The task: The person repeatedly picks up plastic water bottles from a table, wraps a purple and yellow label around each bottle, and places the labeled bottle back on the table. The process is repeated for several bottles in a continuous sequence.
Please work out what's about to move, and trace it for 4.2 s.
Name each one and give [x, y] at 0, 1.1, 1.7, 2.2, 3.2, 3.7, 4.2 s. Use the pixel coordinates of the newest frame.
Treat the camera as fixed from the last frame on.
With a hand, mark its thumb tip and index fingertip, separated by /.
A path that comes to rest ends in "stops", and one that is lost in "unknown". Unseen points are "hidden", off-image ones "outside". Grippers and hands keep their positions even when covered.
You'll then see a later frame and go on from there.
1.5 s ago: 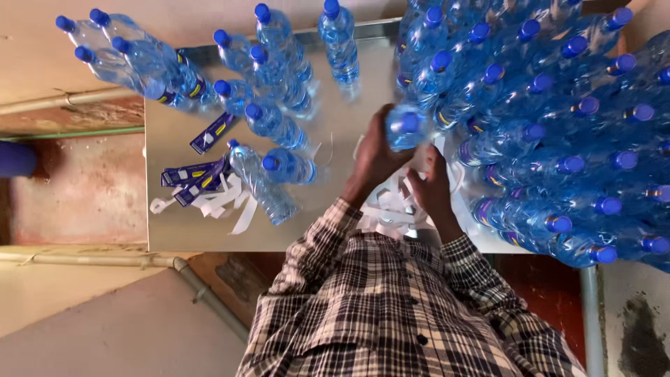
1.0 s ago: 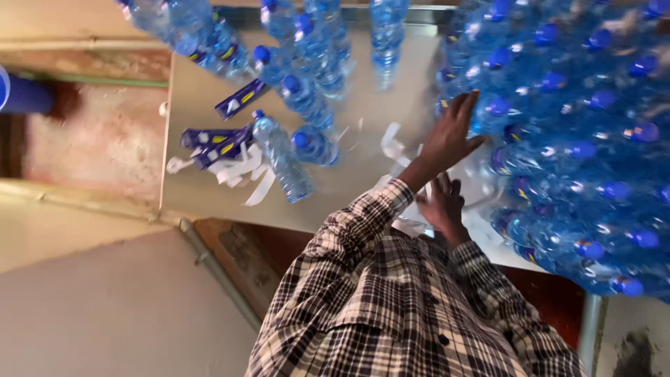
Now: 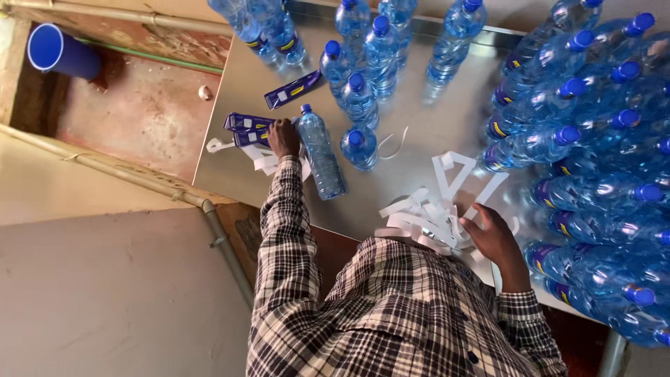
purple and yellow label: [258, 136] [422, 214] [449, 179] [443, 170] [494, 181] [450, 160] [388, 140]
left hand: [292, 118]/[294, 122] [415, 183]/[407, 167] [419, 168]/[418, 164] [438, 166]/[432, 168] [477, 170]/[479, 169] [414, 152]/[425, 150] [344, 125]/[352, 116]
right hand: [459, 223]/[473, 208] [440, 189]/[440, 177] [476, 174]/[480, 170] [452, 179]/[456, 180] [484, 192]/[501, 162] [515, 173]/[512, 169] [498, 223]/[497, 225]

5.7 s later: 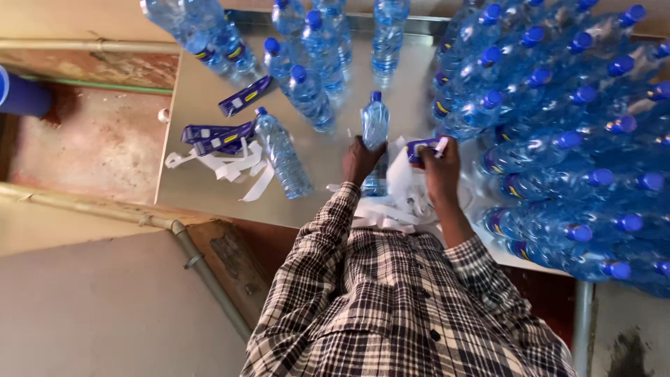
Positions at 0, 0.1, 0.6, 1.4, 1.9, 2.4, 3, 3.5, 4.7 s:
blue plastic water bottle: [374, 136] [377, 138] [368, 145] [368, 145] [368, 145] [367, 147] [366, 147] [383, 136] [461, 187]
purple and yellow label: [423, 150] [414, 148] [366, 169] [370, 177] [370, 176] [365, 173] [363, 170] [380, 177] [431, 196]
left hand: [400, 138]/[368, 141] [398, 142]/[369, 142] [344, 156]/[346, 164] [352, 166]/[353, 176] [354, 165]/[356, 173] [354, 166]/[359, 174] [352, 169]/[355, 175] [361, 162]/[358, 172] [445, 171]/[444, 147]
right hand: [422, 146]/[435, 140] [413, 143]/[426, 141] [391, 162]/[395, 164] [398, 165]/[397, 168] [392, 167]/[390, 171] [386, 166]/[384, 164] [384, 153]/[374, 165] [381, 143]/[389, 145] [439, 205]/[459, 180]

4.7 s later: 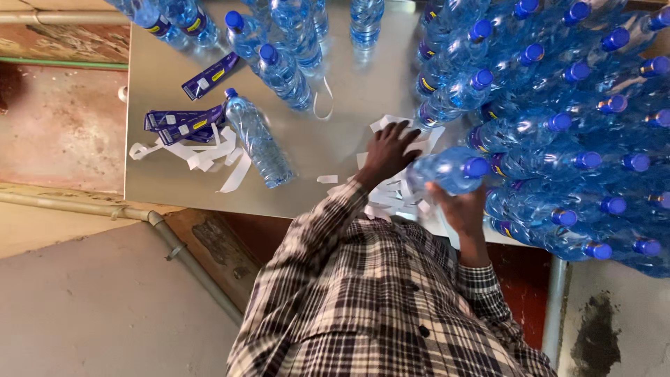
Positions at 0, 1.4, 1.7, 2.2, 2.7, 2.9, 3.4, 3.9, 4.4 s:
blue plastic water bottle: [448, 171] [479, 115] [476, 120] stops
purple and yellow label: [417, 178] [448, 129] stops
purple and yellow label: [193, 126] [193, 126] [193, 126] [193, 126] [193, 126] [193, 126] [193, 126] [189, 122] [220, 102]
pile of white backing strips: [393, 188] [363, 185] [376, 185] [371, 188] [398, 202] [393, 220] [379, 204] stops
left hand: [431, 151]/[430, 125] [414, 186]/[424, 168] [393, 177]/[395, 162] [358, 157]/[354, 122] [426, 236]/[424, 201] [419, 195]/[411, 169] [272, 141]/[273, 129] [218, 99]/[216, 98] [212, 102]/[214, 104]
right hand: [425, 187]/[446, 161] [458, 118]/[511, 110] [459, 154]/[498, 141] [389, 204]/[408, 178] [406, 212]/[423, 192] [389, 185]/[411, 158] [415, 221]/[424, 199] [424, 220]/[435, 203] [382, 163]/[386, 135]

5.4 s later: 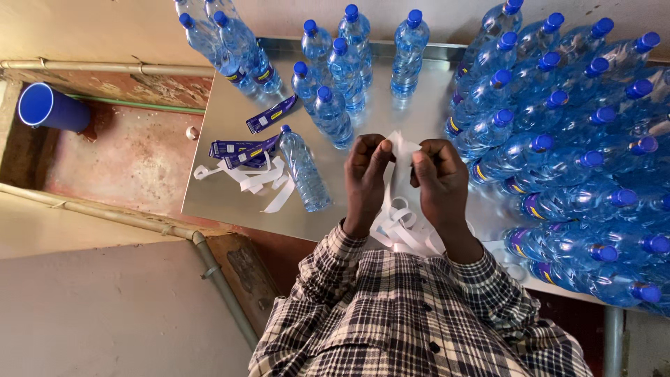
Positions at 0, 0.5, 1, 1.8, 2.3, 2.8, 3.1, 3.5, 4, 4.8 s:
blue plastic water bottle: [333, 117] [333, 117] [333, 117] [333, 117] [333, 117] [333, 117] [336, 117] [376, 139] [387, 146] [387, 146]
purple and yellow label: [401, 152] [439, 182] [435, 172] [390, 155] [393, 151] [403, 175] [437, 160] [411, 164] [388, 174] [394, 185]
left hand: [386, 147]/[389, 149] [393, 194]/[388, 176] [431, 177]/[434, 172] [358, 149]/[366, 147] [395, 192]/[398, 180] [374, 215]/[368, 158] [360, 129]/[313, 113] [399, 151]/[370, 152] [367, 159]/[368, 163] [362, 168]/[367, 178]
right hand: [419, 158]/[418, 162] [462, 182]/[462, 182] [429, 177]/[439, 164] [472, 176]/[469, 180] [460, 193]/[436, 184] [423, 155]/[430, 146] [458, 157]/[466, 155] [425, 148]/[435, 152] [402, 162]/[411, 165] [412, 171]/[418, 171]

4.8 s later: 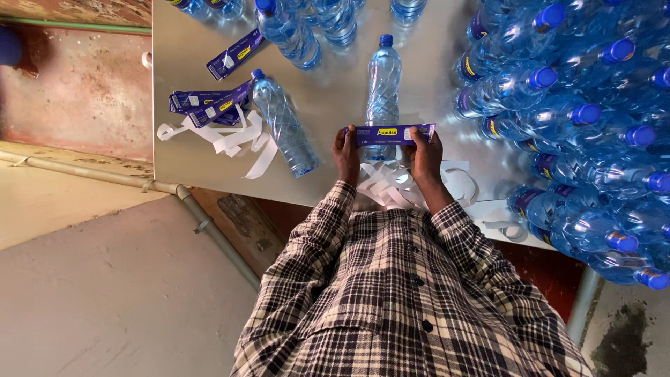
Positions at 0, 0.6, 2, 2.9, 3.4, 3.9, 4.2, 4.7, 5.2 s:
blue plastic water bottle: [383, 97] [383, 97] [408, 116] [442, 134] [523, 38] [532, 22] stops
purple and yellow label: [389, 134] [388, 137] [396, 146] [422, 181] [455, 119] [492, 49] stops
purple and yellow label: [221, 106] [221, 106] [221, 106] [221, 106] [221, 106] [221, 106] [251, 97] [262, 73] [399, 135]
left hand: [354, 120]/[359, 131] [351, 119]/[357, 128] [385, 127]/[382, 132] [389, 105]/[405, 94] [565, 49]/outside [345, 70]/[344, 56] [282, 87]/[279, 78] [257, 82]/[255, 85] [382, 140]/[385, 136]
right hand: [412, 122]/[418, 121] [407, 125]/[417, 123] [386, 99]/[414, 98] [433, 163]/[444, 114] [479, 111]/[515, 72] [480, 167]/[497, 145] [476, 165]/[498, 145] [444, 161]/[461, 136] [430, 130]/[431, 126]

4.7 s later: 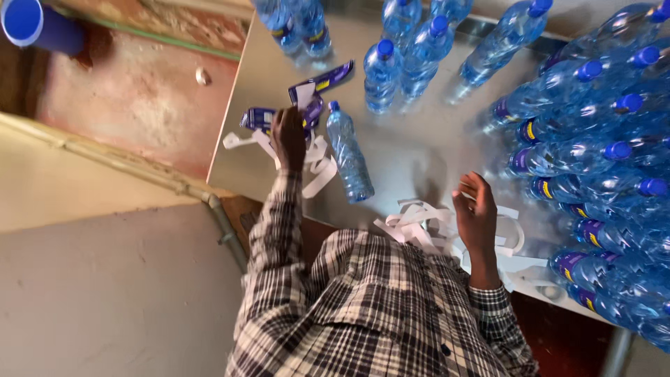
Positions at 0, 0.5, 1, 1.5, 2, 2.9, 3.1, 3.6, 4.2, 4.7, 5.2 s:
blue plastic water bottle: [381, 76] [381, 76] [381, 76] [381, 76] [381, 76] [381, 76] [381, 76] [381, 76] [381, 76] [381, 76] [392, 91]
purple and yellow label: [307, 103] [424, 166] [451, 169] [474, 156] [485, 211] [438, 152] [399, 123] [441, 120] [445, 153] [503, 159] [481, 172]
left hand: [304, 108]/[302, 110] [410, 162]/[412, 159] [442, 157]/[444, 144] [414, 136]/[418, 136] [443, 192]/[458, 157] [407, 125]/[418, 125] [348, 77]/[360, 75] [417, 90]/[424, 93] [399, 137]/[441, 113] [413, 175]/[412, 109] [420, 102]/[377, 75]
right hand: [456, 196]/[472, 177] [450, 160]/[450, 158] [456, 170]/[451, 168] [488, 170]/[484, 167] [505, 205]/[507, 198] [495, 184]/[505, 170] [460, 213]/[461, 200] [416, 170]/[468, 125] [463, 188]/[424, 172] [531, 162]/[549, 165] [498, 182]/[512, 180]

